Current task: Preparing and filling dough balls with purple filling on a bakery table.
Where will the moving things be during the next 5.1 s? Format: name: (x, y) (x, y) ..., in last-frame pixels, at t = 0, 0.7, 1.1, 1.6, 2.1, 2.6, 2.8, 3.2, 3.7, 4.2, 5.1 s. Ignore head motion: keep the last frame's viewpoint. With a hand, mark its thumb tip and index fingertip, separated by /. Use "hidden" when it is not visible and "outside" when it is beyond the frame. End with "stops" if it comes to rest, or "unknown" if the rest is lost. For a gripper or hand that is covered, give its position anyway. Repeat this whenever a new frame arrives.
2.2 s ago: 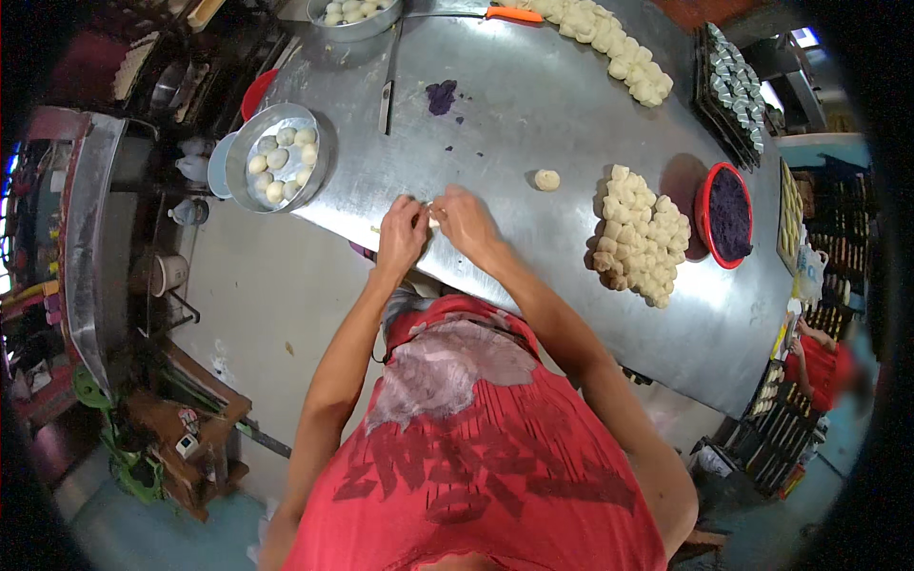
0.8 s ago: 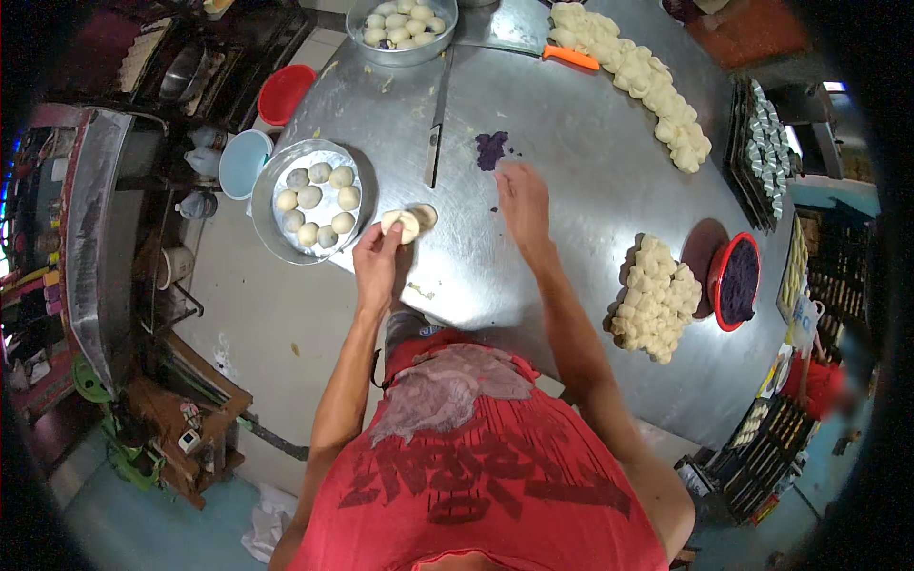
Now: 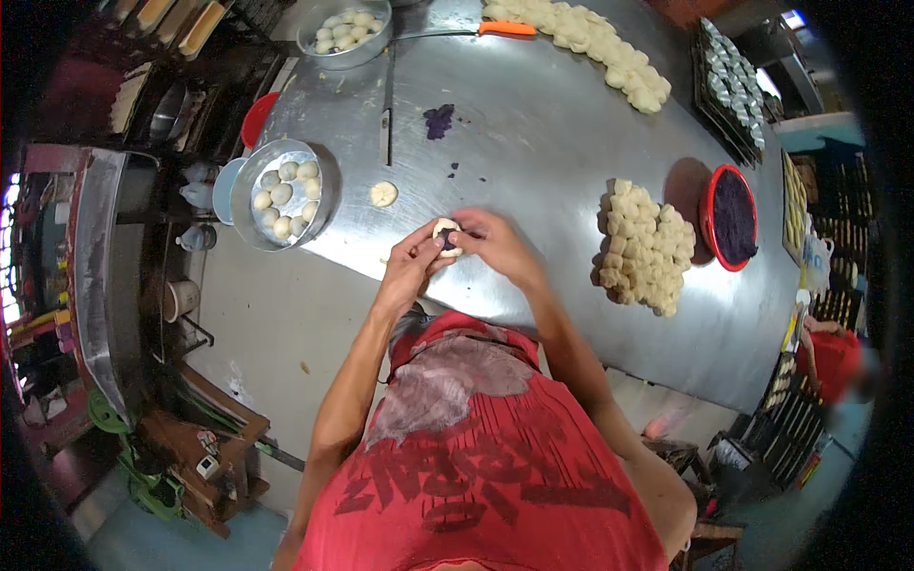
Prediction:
dough piece: (447, 237) (472, 247) (468, 251) (471, 251) hidden hidden hidden hidden (499, 222) (310, 186) hidden
dough piece: (383, 193) (383, 193) (383, 193) (383, 193) (383, 248) hidden hidden hidden hidden (282, 206) hidden
left hand: (440, 237)/(446, 222) (461, 251)/(461, 235) (458, 257)/(461, 240) (448, 243)/(443, 224) (388, 239)/(381, 232) (398, 221)/(402, 208) (410, 221)/(414, 205) (406, 220)/(410, 210) (412, 214)/(412, 198) (293, 213)/(283, 200) (275, 244)/(258, 240)
right hand: (455, 230)/(456, 218) (477, 253)/(472, 242) (489, 253)/(479, 245) (488, 244)/(486, 233) (542, 281)/(551, 274) (525, 246)/(522, 231) (505, 239)/(503, 225) (500, 231)/(499, 214) (492, 224)/(496, 203) (320, 189)/(320, 171) (322, 210)/(339, 186)

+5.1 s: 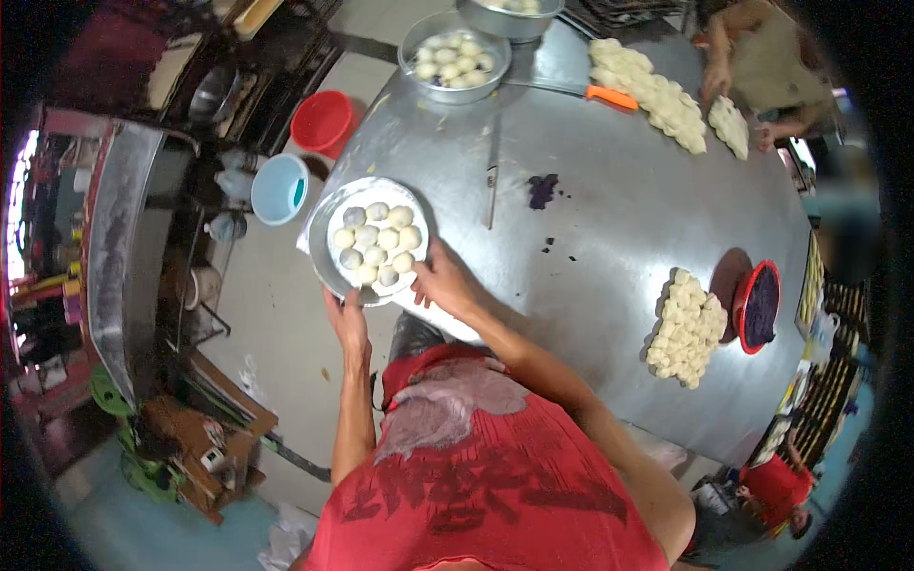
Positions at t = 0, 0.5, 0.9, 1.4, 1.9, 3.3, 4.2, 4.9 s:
round metal pan of dough balls: (370, 241) (444, 125) (573, 112) (557, 89) stops
clump of dough pieces: (684, 297) (684, 297) (684, 297) (684, 297) (684, 297) (670, 304) (631, 288) (631, 288)
left hand: (352, 284)/(328, 272) (377, 268)/(361, 249) (395, 249)/(387, 229) (445, 255)/(487, 249) (500, 302)/(514, 299) (518, 321)/(530, 318) (471, 293)/(444, 266) (353, 447)/(355, 448)
right hand: (414, 261)/(429, 234) (507, 158)/(499, 155) (597, 147)/(591, 145) (443, 293)/(444, 254) (660, 265)/(661, 260) (672, 288)/(664, 274) (474, 368)/(460, 352) (474, 356)/(475, 347)

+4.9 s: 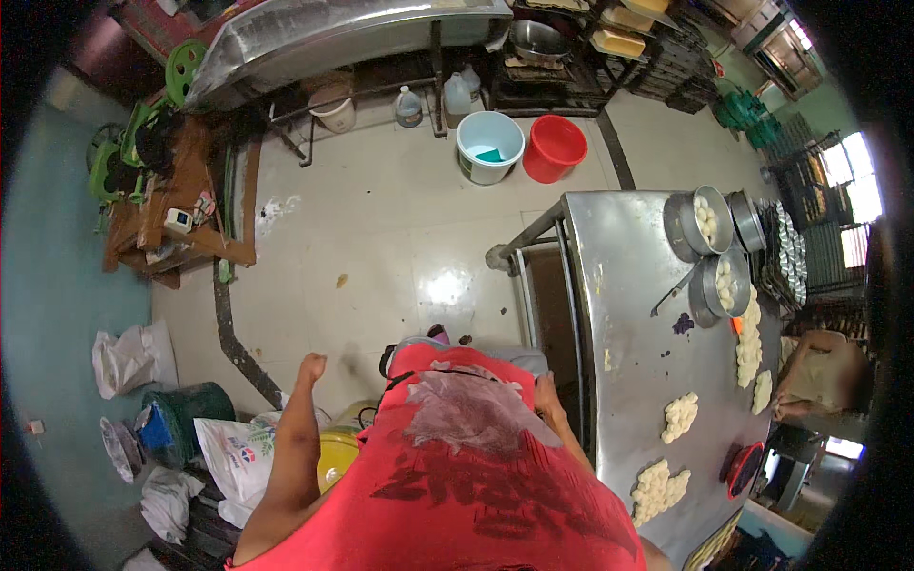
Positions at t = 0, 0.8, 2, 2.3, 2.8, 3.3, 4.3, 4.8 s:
white cloth with blue stripe: hidden (604, 333) (449, 344) (399, 347) (385, 269) (356, 135) (340, 29) outside
left hand: (328, 355)/(324, 358) (424, 298)/(425, 297) (434, 313)/(446, 285) (354, 322)/(353, 303) (373, 265)/(379, 244) (333, 125)/(340, 124) (279, 92)/(284, 98) (327, 65)/(330, 71)
right hand: (529, 381)/(532, 376) (626, 325)/(609, 311) (511, 321)/(505, 306) (415, 350)/(413, 345) (378, 225)/(386, 227) (369, 125)/(349, 143) outside outside

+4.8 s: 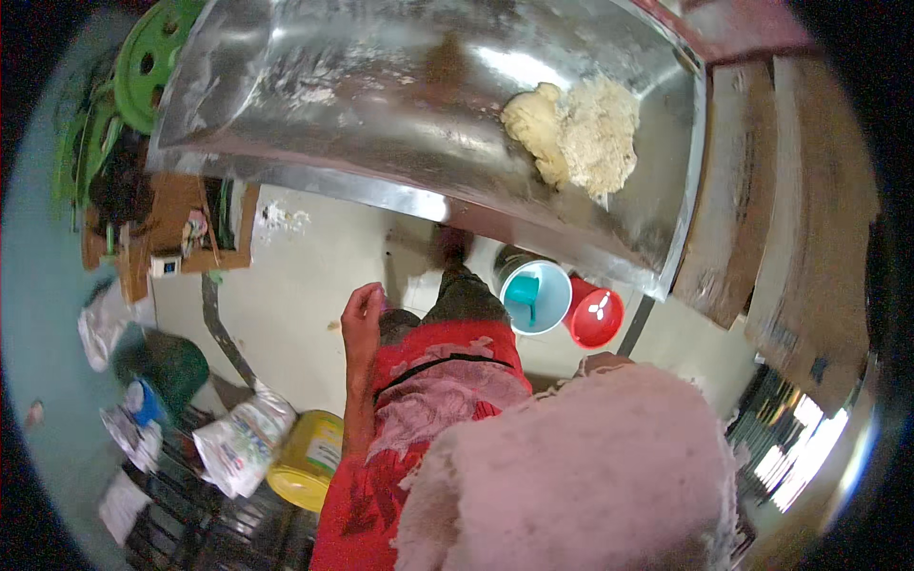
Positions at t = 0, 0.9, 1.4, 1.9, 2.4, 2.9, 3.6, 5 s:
white cloth with blue stripe: (571, 478) outside (254, 475) hidden hidden hidden hidden hidden
black-framed glass cabinet door: hidden hidden hidden hidden (240, 542) (240, 542) (240, 542) (276, 541)
left hand: (375, 290)/(379, 284) (333, 411)/(336, 407) (368, 438)/(373, 432) (397, 466)/(395, 459) (455, 462)/(455, 455) (406, 507)/(410, 500) (410, 534)/(412, 531) (353, 556)/(352, 553)
right hand: (623, 520)/(639, 538) (399, 554)/(405, 570) (250, 474)/(251, 474) (287, 406)/(293, 400) (337, 488)/(342, 487) (350, 515)/(353, 513) (362, 544)/(363, 543) (289, 564)/(290, 562)

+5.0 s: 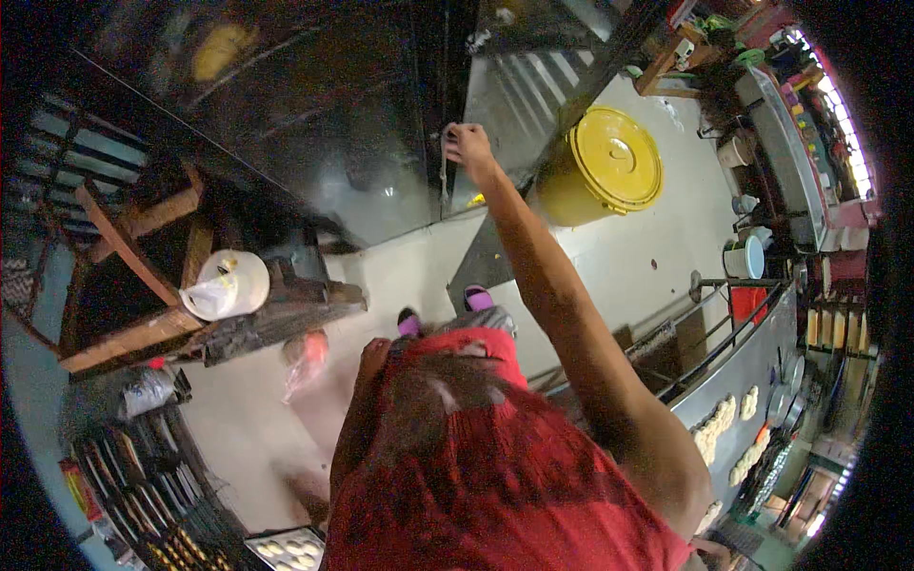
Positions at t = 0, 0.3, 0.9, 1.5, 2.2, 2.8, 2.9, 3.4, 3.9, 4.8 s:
black-framed glass cabinet door: (536, 100) (560, 110) (669, 206) (648, 208) (638, 185) stops
stack of empty round metal pans: hidden hidden (491, 73) (491, 73) (498, 61) (491, 84) (493, 85) (479, 78) (508, 117) (568, 313)
left hand: (387, 339)/(386, 334) (374, 322)/(378, 325) (416, 164)/(415, 154) (501, 196)/(495, 178) (506, 113)/(494, 89) (513, 122)/(502, 99) (516, 124)/(505, 101) (490, 109)/(466, 78) (522, 167)/(518, 133) (517, 251)/(524, 222)
right hand: (448, 122)/(447, 128) (495, 161)/(491, 171) (641, 256)/(633, 250) (651, 265)/(652, 262) (488, 181)/(480, 184) (464, 84)/(485, 101) (467, 87)/(490, 103) (474, 97)/(484, 108) (521, 164)/(525, 166) (552, 361)/(542, 354)

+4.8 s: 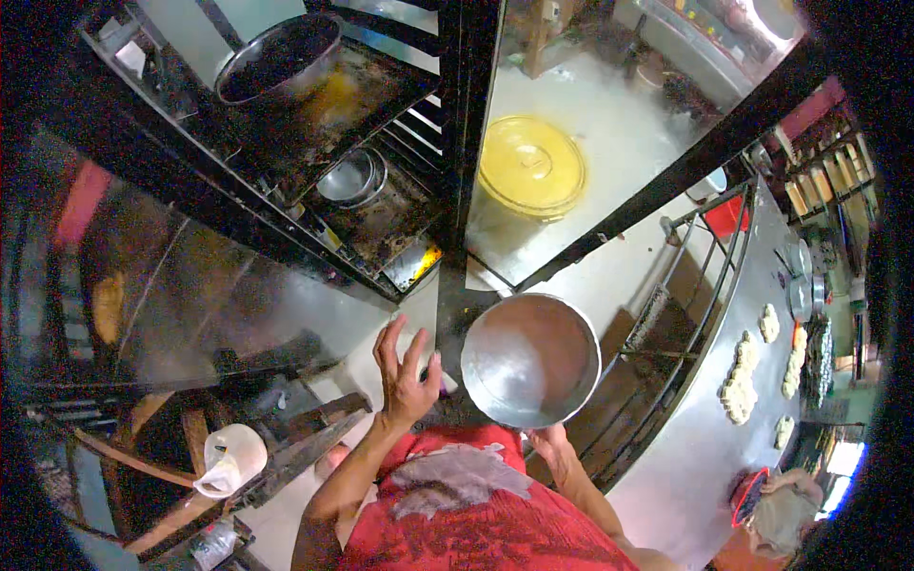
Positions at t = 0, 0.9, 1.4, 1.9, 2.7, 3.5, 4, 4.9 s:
black-framed glass cabinet door: (607, 128) (597, 163) (565, 140) (407, 139) (348, 181) hidden hidden hidden
stack of empty round metal pans: (530, 361) (658, 349) (683, 317) (657, 318) (676, 288) (774, 250) (787, 279) (822, 291)
left hand: (436, 357)/(425, 331) (716, 226)/(724, 218) (642, 246)/(640, 222) (434, 294)/(464, 268) (249, 176)/(208, 155) (701, 200)/(693, 191) (793, 219)/(784, 219) (810, 268)/(810, 269)
right hand: (541, 403)/(529, 400) (630, 388)/(617, 381) (658, 357)/(646, 347) (626, 361)/(616, 347) (640, 344)/(632, 336) (739, 287)/(733, 281) (753, 301)/(749, 295) (778, 312)/(776, 327)

